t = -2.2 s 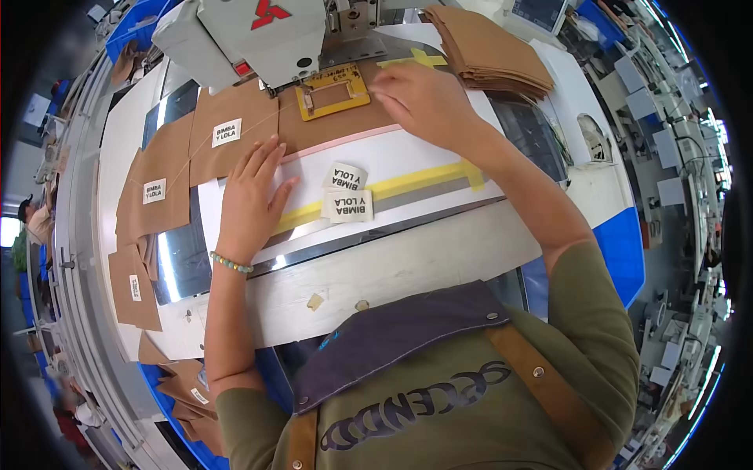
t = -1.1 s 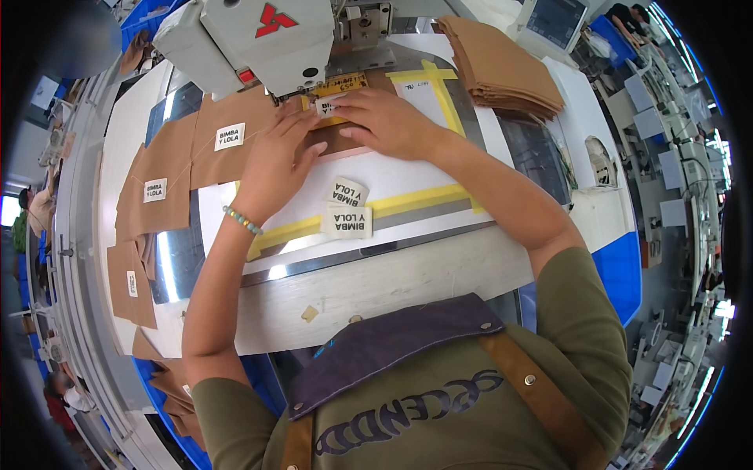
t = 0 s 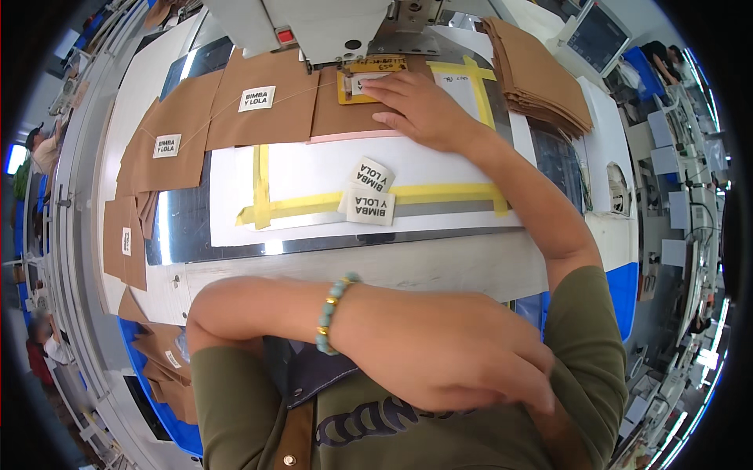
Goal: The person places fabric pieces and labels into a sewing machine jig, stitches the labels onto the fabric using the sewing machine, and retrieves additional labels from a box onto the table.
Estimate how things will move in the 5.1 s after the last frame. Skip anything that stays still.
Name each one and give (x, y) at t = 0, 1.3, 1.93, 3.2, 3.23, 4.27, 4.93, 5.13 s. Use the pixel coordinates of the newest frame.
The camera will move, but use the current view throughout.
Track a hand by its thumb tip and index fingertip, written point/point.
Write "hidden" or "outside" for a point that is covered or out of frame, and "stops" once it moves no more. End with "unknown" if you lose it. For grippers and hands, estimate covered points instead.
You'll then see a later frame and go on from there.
brown fabric piece: (353, 117) (370, 96) (358, 110) (342, 95) (341, 95) (369, 102) (276, 97) (285, 103)
brown fabric piece: (264, 99) (264, 99) (264, 99) (264, 99) (264, 99) (264, 99) (199, 105) (192, 117)
white Bimba y Lola label: (367, 85) (355, 76) (338, 86) hidden hidden hidden (263, 89) (264, 89)
white Bimba y Lola label: (371, 208) (371, 208) (371, 208) (371, 208) (371, 208) (333, 276) stops
left hand: (491, 417)/(542, 421) (325, 115)/(331, 85) (327, 115)/(340, 92) (283, 106)/(288, 78) (285, 110)/(288, 79) (316, 110)/(312, 100) (219, 120)/(214, 105) (253, 116)/(242, 96)
right hand: (378, 116)/(366, 90) (457, 59)/(454, 50) (454, 62)/(453, 52) (382, 250)/(359, 225) (375, 267)/(351, 245) (350, 275)/(336, 264) (363, 294)/(349, 284) (364, 292)/(350, 285)

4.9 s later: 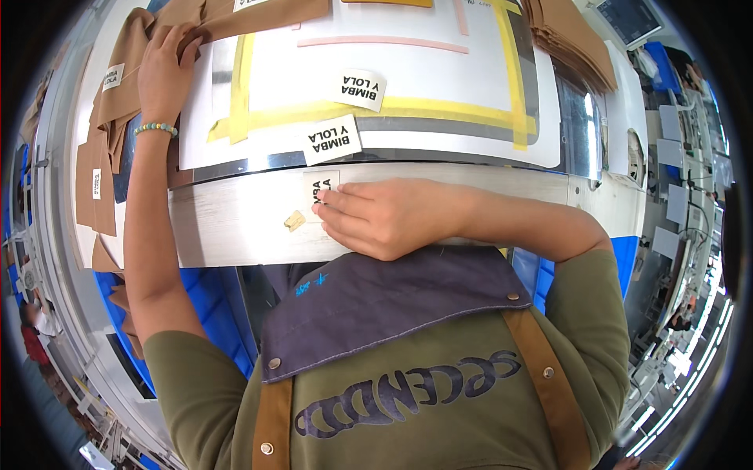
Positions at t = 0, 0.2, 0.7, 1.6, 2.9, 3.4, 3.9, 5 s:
brown fabric piece: (265, 12) (274, 14) (266, 2) (266, 2) (266, 2) (266, 2) outside (231, 2)
brown fabric piece: (174, 21) (164, 31) (161, 49) stops
white Bimba y Lola label: (251, 2) (251, 1) outside outside outside outside outside (223, 5)
white Bimba y Lola label: (359, 88) (359, 88) (359, 88) (352, 95) hidden (416, 70) stops
white Bimba y Lola label: (331, 139) (331, 139) (331, 139) (319, 117) (404, 70) (407, 98) stops
white Bimba y Lola label: (322, 192) (323, 196) (412, 54) hidden hidden (422, 77) stops
left hand: (197, 36)/(193, 22) (235, 26)/(224, 6) (336, 165)/(348, 53) (322, 137)/(309, 105) (403, 84)/(386, 83) (351, 68)/(348, 51) (298, 21)/(291, 10) (413, 58)/(401, 46)
right hand: (352, 226)/(336, 212) (353, 223)/(337, 214) (437, 84)/(419, 62) (373, 83)/(359, 84) (425, 84)/(413, 59) (431, 74)/(423, 51) (505, 55)/(507, 21) (570, 47)/(572, 37)

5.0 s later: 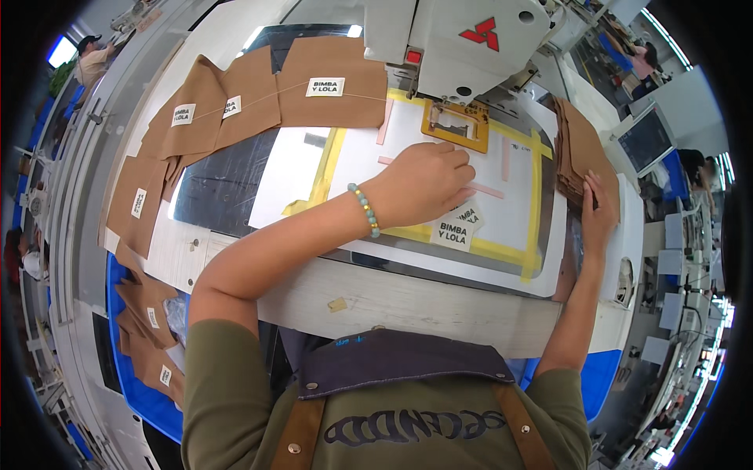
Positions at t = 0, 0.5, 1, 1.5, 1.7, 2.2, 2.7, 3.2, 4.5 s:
brown fabric piece: (586, 147) (589, 152) (585, 147) (560, 135) (515, 138) (488, 144) (458, 134) (450, 145) (452, 145)
left hand: (463, 196)/(456, 183) (438, 186)/(443, 180) (449, 195)/(445, 187) (469, 199)/(468, 188) (488, 188)/(496, 173) (443, 172)/(441, 167) (393, 177)/(413, 135) (376, 187)/(391, 152) (375, 189)/(385, 148)
right hand: (587, 185)/(590, 176) (590, 174)/(590, 170) (589, 174)/(590, 170) (552, 163)/(549, 154) (503, 180)/(497, 174) (522, 182)/(515, 169) (490, 201)/(493, 164) (496, 213)/(496, 175) (487, 216)/(485, 181)

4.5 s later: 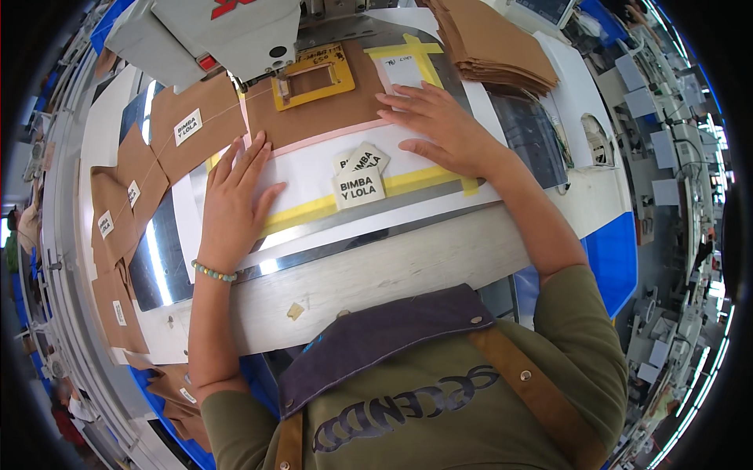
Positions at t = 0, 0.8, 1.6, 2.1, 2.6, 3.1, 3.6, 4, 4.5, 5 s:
brown fabric piece: (315, 103) (318, 109) (314, 112) (317, 112) (306, 118) (303, 119) (302, 108) (313, 100) (319, 98) (309, 114)
white Bimba y Lola label: (358, 188) (358, 188) (308, 87) (312, 86) (304, 90) (309, 88) (307, 77) (310, 73) (306, 75) (282, 94)
left hand: (278, 185)/(265, 144) (274, 182)/(265, 143) (308, 157)/(305, 114) (304, 128)/(300, 96) (277, 135)/(275, 105) (267, 138)/(264, 111) (264, 137)/(261, 109) (278, 127)/(273, 94) (285, 120)/(284, 90) (287, 124)/(288, 100)
right hand: (402, 146)/(383, 113) (384, 165)/(373, 157) (335, 100)/(326, 89) (331, 109)/(322, 85) (314, 117)/(305, 97) (316, 117)/(307, 99) (312, 102)/(304, 89) (338, 89)/(328, 74) (394, 39)/(391, 31) (389, 46)/(385, 41)

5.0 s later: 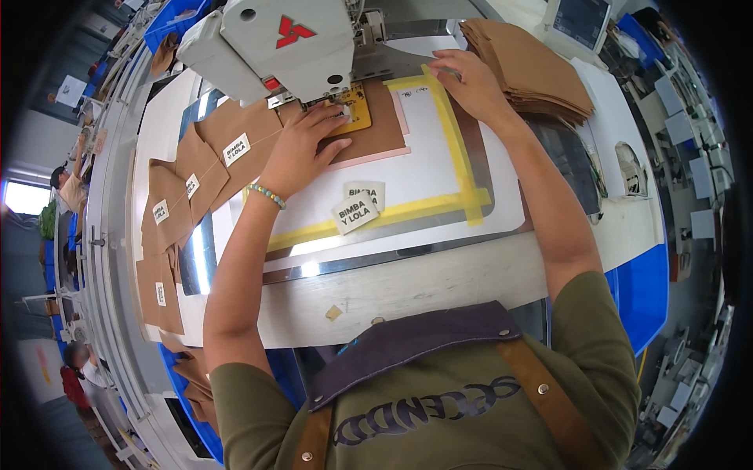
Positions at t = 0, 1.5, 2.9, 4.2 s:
brown fabric piece: (362, 134) (341, 126) (285, 139) (257, 145)
brown fabric piece: (529, 67) (529, 67) (529, 67) (480, 72)
white Bimba y Lola label: (237, 148) (237, 148) (273, 148) (254, 142)
left hand: (342, 142)/(343, 120) (301, 153)/(296, 122) (268, 156)/(258, 135) (380, 156)/(384, 127)
right hand: (436, 73)/(432, 68) (396, 131)/(396, 112) (433, 165)/(429, 156) (446, 116)/(445, 112)

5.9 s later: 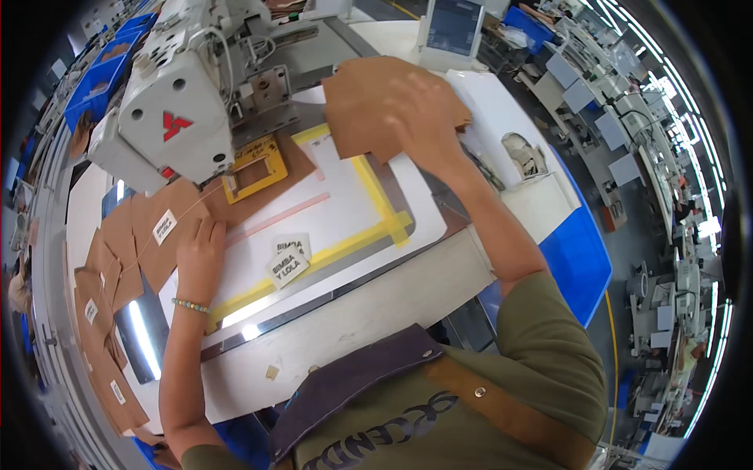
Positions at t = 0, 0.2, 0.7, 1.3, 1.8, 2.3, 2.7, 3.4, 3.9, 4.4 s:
brown fabric piece: (259, 182) (262, 186) (251, 197) (252, 202) (255, 203) (256, 202) (258, 205) (250, 213) (263, 201) (265, 201)
white Bimba y Lola label: (286, 267) (286, 267) (286, 267) (286, 267) (286, 267) (286, 267) (286, 267) (248, 179) (256, 176) (256, 175)
left hand: (221, 238)/(223, 223) (231, 249)/(229, 222) (224, 253)/(210, 222) (233, 264)/(228, 235) (231, 263)/(220, 229) (228, 271)/(223, 232) (230, 269)/(223, 235) (233, 252)/(229, 224) (257, 223)/(248, 186) (254, 217)/(248, 183)
right hand: (405, 113)/(409, 93) (326, 215)/(316, 182) (328, 215)/(311, 187) (334, 209)/(317, 182) (327, 215)/(312, 191) (330, 216)/(314, 192) (322, 235)/(306, 216) (274, 181)/(266, 179) (287, 179)/(277, 166) (282, 191)/(273, 171)

